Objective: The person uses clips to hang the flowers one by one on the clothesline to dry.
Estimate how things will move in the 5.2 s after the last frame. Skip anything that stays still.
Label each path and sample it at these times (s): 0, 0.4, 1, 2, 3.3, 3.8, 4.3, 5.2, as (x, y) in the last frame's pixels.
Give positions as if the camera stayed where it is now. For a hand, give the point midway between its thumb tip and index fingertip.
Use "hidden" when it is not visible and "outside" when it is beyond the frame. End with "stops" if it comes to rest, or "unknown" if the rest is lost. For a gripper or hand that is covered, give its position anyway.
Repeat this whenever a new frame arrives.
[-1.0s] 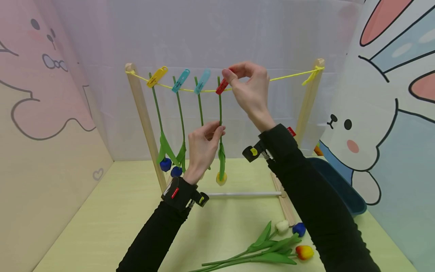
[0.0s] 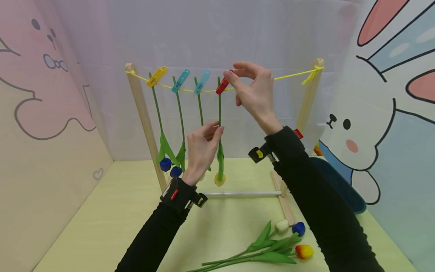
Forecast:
left hand: (222, 126) (221, 127) (217, 136) (220, 175) (219, 213) (216, 214) (216, 216) (217, 219)
right hand: (227, 70) (234, 72) (257, 84) (306, 114) (318, 172) unknown

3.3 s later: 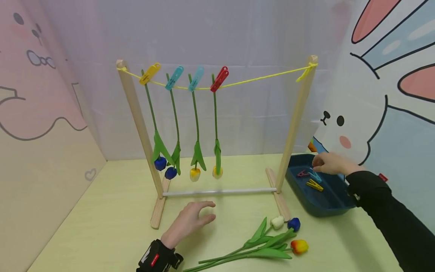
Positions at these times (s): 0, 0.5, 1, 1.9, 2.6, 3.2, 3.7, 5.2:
yellow clothespin: (314, 185) (314, 185) (312, 184) (311, 180) (310, 178) (308, 176) (311, 176) (319, 172)
blue tulip: (253, 249) (253, 249) (253, 249) (253, 249) (253, 249) (253, 249) (252, 250) (244, 221)
left hand: (215, 212) (212, 212) (212, 214) (213, 217) (226, 249) (225, 259) (223, 260) (213, 227)

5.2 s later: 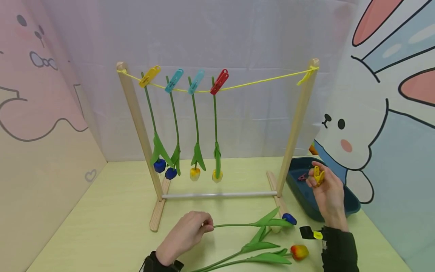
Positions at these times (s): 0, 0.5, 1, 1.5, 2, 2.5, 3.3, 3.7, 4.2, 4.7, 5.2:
yellow clothespin: (319, 176) (320, 176) (320, 175) (320, 175) (319, 176) (318, 176) (311, 168) (304, 159) (299, 148) (290, 123) (275, 97)
blue tulip: (243, 224) (238, 212) (233, 202) (231, 198) (230, 194) (222, 194) (207, 189) (213, 181) (220, 164) (227, 151) (229, 140)
left hand: (212, 230) (208, 219) (205, 210) (198, 201) (194, 195) (190, 193) (188, 175) (201, 160) (217, 145) (225, 132) (230, 122)
right hand: (317, 165) (318, 165) (318, 165) (317, 166) (317, 166) (315, 166) (309, 159) (304, 151) (298, 140) (292, 117) (277, 89)

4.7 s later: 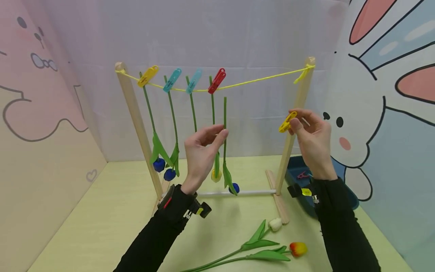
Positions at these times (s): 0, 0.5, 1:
yellow clothespin: (288, 122) (272, 95) (257, 81)
blue tulip: (225, 150) (228, 139) (233, 133)
left hand: (224, 131) (228, 121) (233, 113)
right hand: (289, 115) (274, 88) (260, 72)

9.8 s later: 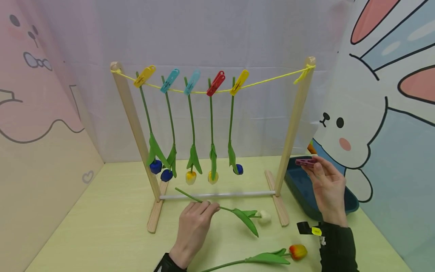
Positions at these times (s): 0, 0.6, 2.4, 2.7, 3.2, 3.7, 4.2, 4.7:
purple clothespin: (306, 162) (305, 163) (282, 77) (274, 74) (267, 76) (262, 80) stops
white tulip: (226, 209) (224, 210) (250, 134) (252, 129) stops
left hand: (218, 210) (217, 206) (247, 135) (253, 128) (253, 129) (253, 129) (253, 129) (251, 144)
right hand: (313, 159) (313, 160) (289, 69) (281, 62) (272, 65) (266, 69) (264, 70) (273, 70)

